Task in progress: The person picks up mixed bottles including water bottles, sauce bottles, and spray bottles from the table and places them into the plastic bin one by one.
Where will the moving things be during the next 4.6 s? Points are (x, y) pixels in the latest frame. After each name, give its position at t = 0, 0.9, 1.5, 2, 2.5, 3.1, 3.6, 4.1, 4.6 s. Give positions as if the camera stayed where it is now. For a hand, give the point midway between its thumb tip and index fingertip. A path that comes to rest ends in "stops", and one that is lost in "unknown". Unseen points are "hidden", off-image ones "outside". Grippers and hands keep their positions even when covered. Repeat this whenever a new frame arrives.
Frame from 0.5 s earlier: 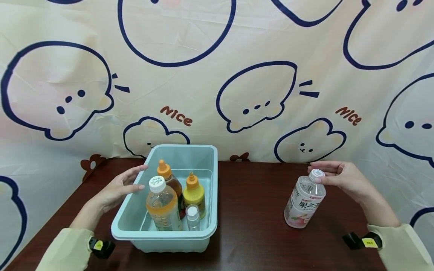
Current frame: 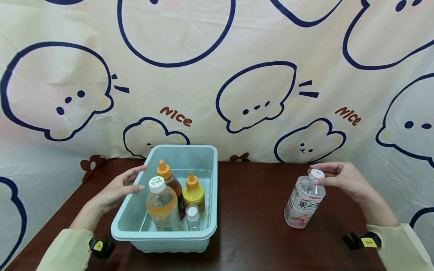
clear peach tea bottle with pink and white label: (304, 201) (297, 189) (291, 180) (286, 173) (282, 167) (272, 160) (264, 155) (256, 149) (249, 144)
right hand: (306, 174) (301, 159) (294, 149) (290, 143) (285, 137) (275, 129) (266, 122) (258, 115) (251, 110)

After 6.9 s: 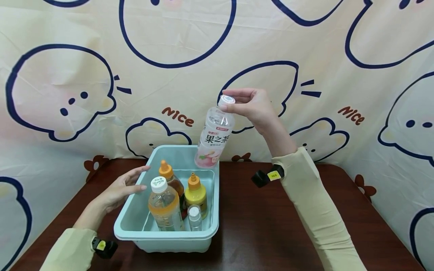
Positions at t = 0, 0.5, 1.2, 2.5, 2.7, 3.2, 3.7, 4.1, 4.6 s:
clear peach tea bottle with pink and white label: (214, 134) (208, 138) (203, 145) (201, 156) (200, 158) (199, 161) (199, 164) stops
right hand: (219, 99) (212, 105) (203, 115) (195, 129) (194, 131) (192, 135) (191, 138) stops

